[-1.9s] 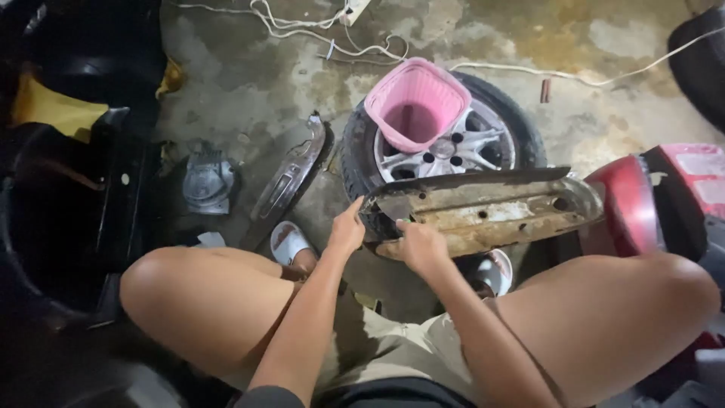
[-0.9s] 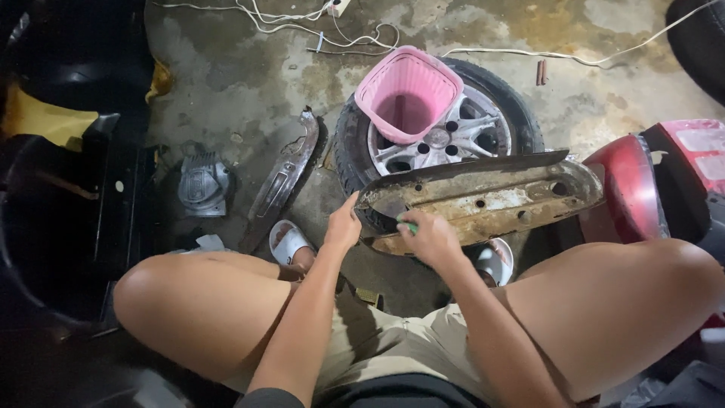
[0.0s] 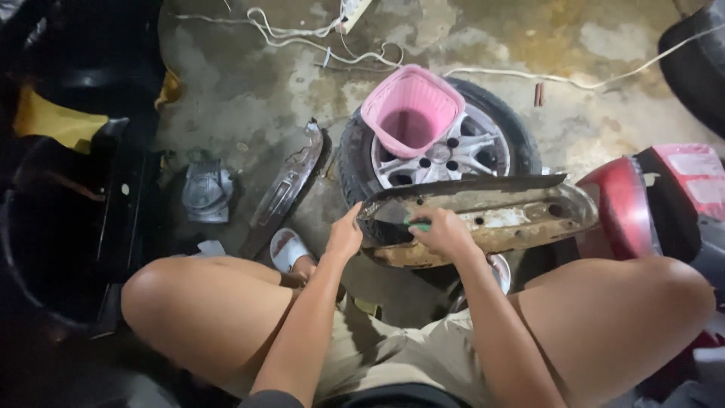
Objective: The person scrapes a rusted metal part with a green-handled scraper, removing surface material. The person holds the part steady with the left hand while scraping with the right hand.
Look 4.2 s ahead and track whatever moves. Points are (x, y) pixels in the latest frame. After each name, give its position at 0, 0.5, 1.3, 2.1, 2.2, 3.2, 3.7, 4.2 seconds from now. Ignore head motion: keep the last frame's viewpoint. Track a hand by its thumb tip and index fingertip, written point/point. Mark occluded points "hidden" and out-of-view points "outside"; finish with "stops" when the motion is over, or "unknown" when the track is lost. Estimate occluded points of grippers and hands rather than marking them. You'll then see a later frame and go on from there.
right hand: (412, 234)/(412, 224) (411, 237)/(408, 223) (412, 237)/(410, 223) (411, 239)/(409, 224) (412, 237)/(410, 224) (433, 234)/(436, 216) (426, 232)/(430, 219) (417, 234)/(422, 219)

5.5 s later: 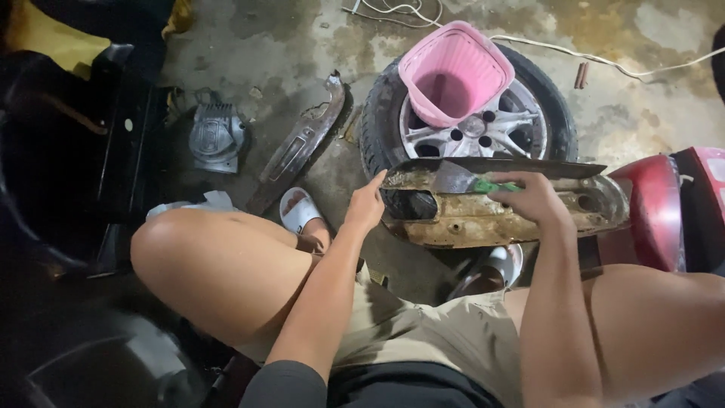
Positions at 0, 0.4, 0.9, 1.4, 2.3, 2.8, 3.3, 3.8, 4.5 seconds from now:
green-handled scraper: (473, 184) (454, 201) (440, 207) (428, 205) (422, 207) (432, 200) (464, 183) (472, 172) (442, 178)
right hand: (489, 196)/(493, 178) (448, 221)/(453, 204) (434, 223)/(438, 211) (419, 227)/(427, 212) (415, 230)/(416, 216) (428, 217)/(428, 205) (480, 207)/(479, 183) (495, 192)/(490, 171) (459, 193)/(457, 173)

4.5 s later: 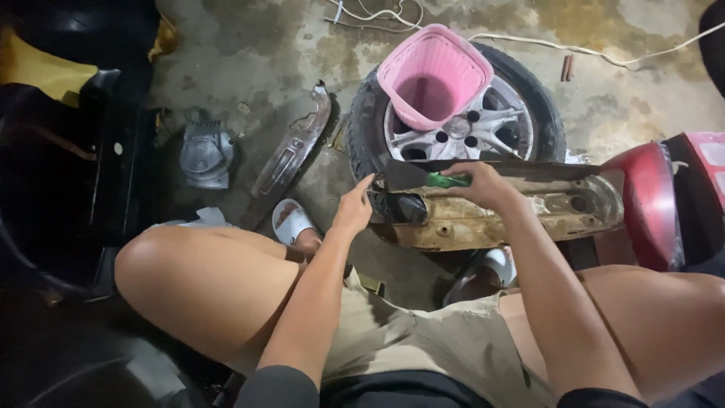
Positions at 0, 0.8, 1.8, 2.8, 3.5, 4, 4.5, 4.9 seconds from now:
green-handled scraper: (428, 179) (455, 185) (398, 193) (406, 203) (407, 205) (399, 209) stops
right hand: (445, 193)/(442, 173) (472, 196)/(472, 179) (392, 201)/(400, 195) (412, 221)/(409, 206) (401, 224)/(404, 209) (398, 238)/(398, 219) (395, 232)/(397, 214) (393, 234)/(394, 215)

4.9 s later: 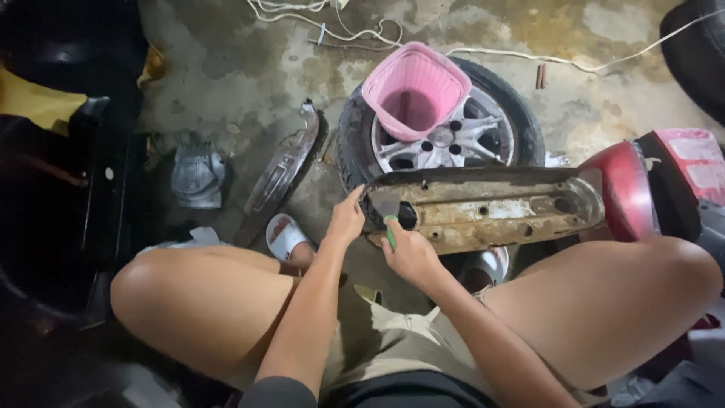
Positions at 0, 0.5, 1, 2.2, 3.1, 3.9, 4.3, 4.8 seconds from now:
right hand: (385, 243)/(386, 225) (381, 248)/(385, 228) (382, 250)/(385, 230) (390, 248)/(392, 229) (378, 251)/(382, 232) (362, 245)/(374, 226) (371, 245)/(378, 225) (390, 240)/(389, 226)

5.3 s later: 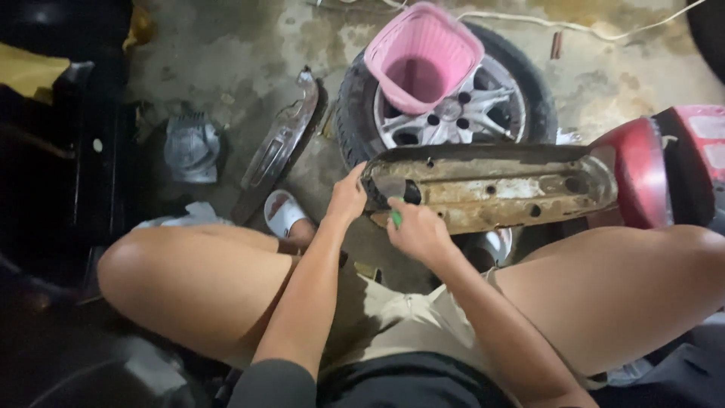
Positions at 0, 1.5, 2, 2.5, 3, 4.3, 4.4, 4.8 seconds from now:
green-handled scraper: (394, 202) (393, 198) (398, 192) (400, 191) (406, 191) (408, 188) (401, 191) (394, 192)
right hand: (387, 223)/(387, 205) (391, 224)/(388, 206) (395, 219)/(395, 200) (396, 217)/(397, 199) (399, 220)/(400, 200) (401, 219)/(401, 197) (396, 221)/(394, 201) (389, 219)/(390, 195)

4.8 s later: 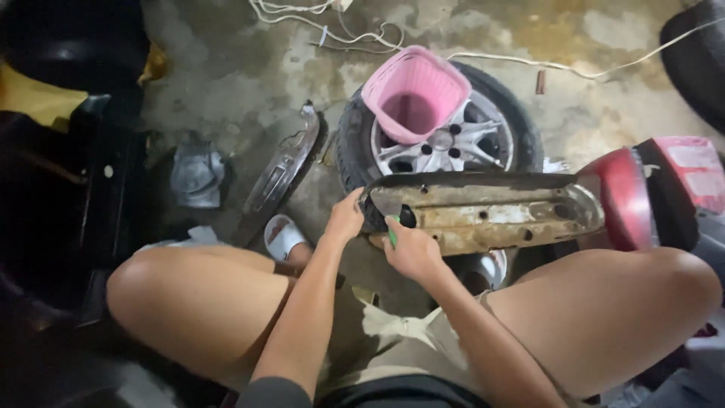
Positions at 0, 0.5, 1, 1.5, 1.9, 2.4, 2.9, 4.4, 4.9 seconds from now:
rusted metal chain cover: (483, 213) (472, 213) (472, 204) (461, 218) (468, 223) (468, 218) (464, 214) (465, 218) (467, 222)
green-handled scraper: (390, 218) (431, 199) (457, 166) (461, 179) (438, 174) (417, 180) (404, 184) (407, 184) (413, 188)
left hand: (355, 207)/(362, 190) (357, 204)/(363, 187) (344, 195)/(361, 197) (314, 201)/(333, 202) (326, 192)/(341, 192) (337, 194)/(344, 199) (337, 193)/(349, 198) (338, 189)/(346, 191) (337, 199)/(347, 192)
right hand: (385, 244)/(386, 220) (455, 201)/(449, 212) (481, 163)/(472, 162) (487, 172)/(472, 180) (457, 172)/(447, 177) (431, 182)/(422, 176) (422, 191)/(414, 183) (422, 195)/(417, 183) (433, 199)/(426, 188)

